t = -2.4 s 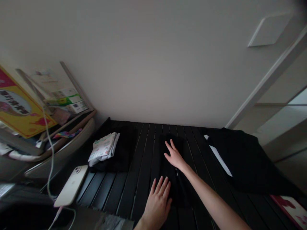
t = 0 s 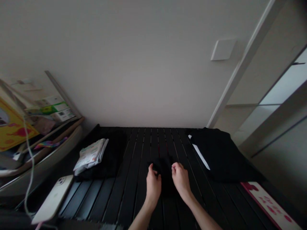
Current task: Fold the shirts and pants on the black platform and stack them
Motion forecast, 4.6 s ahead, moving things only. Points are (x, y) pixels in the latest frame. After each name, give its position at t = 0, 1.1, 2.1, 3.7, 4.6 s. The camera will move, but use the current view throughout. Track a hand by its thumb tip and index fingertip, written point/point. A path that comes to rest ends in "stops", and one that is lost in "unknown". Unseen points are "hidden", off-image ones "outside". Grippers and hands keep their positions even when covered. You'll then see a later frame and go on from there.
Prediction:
small black garment: (165, 176) (216, 145) stops
white patterned baby shirt: (89, 155) (91, 155) (140, 186) (163, 179) (162, 172)
left hand: (157, 175)/(153, 163) (112, 152)/(111, 146) (143, 161)/(141, 158) (132, 151)/(133, 155) (147, 170)/(151, 167)
right hand: (176, 168)/(173, 168) (180, 170)/(183, 159) (172, 170)/(171, 162) (189, 162)/(188, 161) (176, 170)/(177, 171)

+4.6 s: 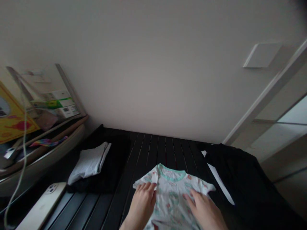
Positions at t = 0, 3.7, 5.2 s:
white patterned baby shirt: (172, 198) (166, 206) (254, 176)
left hand: (153, 193)/(158, 189) (152, 216)/(155, 210) (99, 165)/(96, 164)
right hand: (189, 197)/(189, 197) (183, 216)/(175, 207) unknown

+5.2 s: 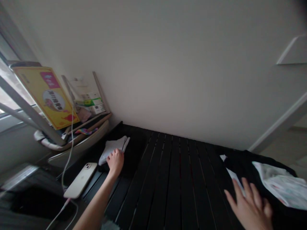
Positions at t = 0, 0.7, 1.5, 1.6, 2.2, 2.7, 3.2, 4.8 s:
light gray shirt: (113, 148) (206, 215) (211, 216) (216, 225) (191, 191) (180, 187) (180, 181) (190, 191)
left hand: (122, 153)/(119, 151) (169, 193)/(175, 195) (191, 213)/(198, 195) (179, 199)/(189, 193) (161, 132)/(160, 126) (181, 169)/(182, 162) (163, 165)/(164, 159) (186, 185)/(187, 170)

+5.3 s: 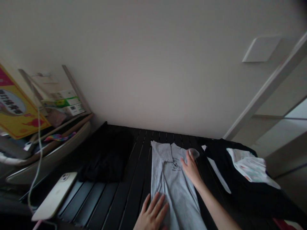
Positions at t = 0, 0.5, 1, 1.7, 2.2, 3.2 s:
light gray shirt: (174, 184) (164, 184) (165, 199) (167, 184) (228, 180) (245, 164)
left hand: (165, 225)/(168, 205) outside outside/(164, 223) (152, 179)/(150, 169) (206, 175)/(197, 156) (109, 163)/(111, 162)
right hand: (181, 159)/(186, 151) (172, 210)/(164, 185) (184, 226)/(176, 211) (178, 178)/(182, 174) (233, 169)/(230, 170) (195, 194)/(196, 179)

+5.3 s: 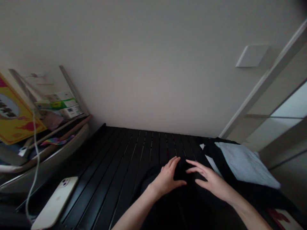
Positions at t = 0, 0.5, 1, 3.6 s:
large black shirt: (177, 198) (187, 184) (148, 164) (168, 181)
left hand: (185, 185)/(181, 158) (131, 148)/(132, 149) (118, 136)/(108, 132) (154, 154)/(154, 146)

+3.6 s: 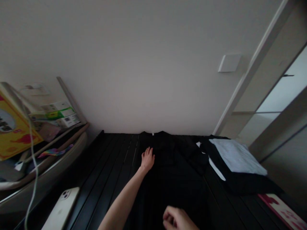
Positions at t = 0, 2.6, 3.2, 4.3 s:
large black shirt: (170, 179) (154, 194) (155, 200) (155, 187)
left hand: (154, 156)/(154, 149) outside outside (136, 186)/(128, 175)
right hand: (166, 226)/(164, 226) (177, 190)/(161, 180) outside (175, 175)/(177, 173)

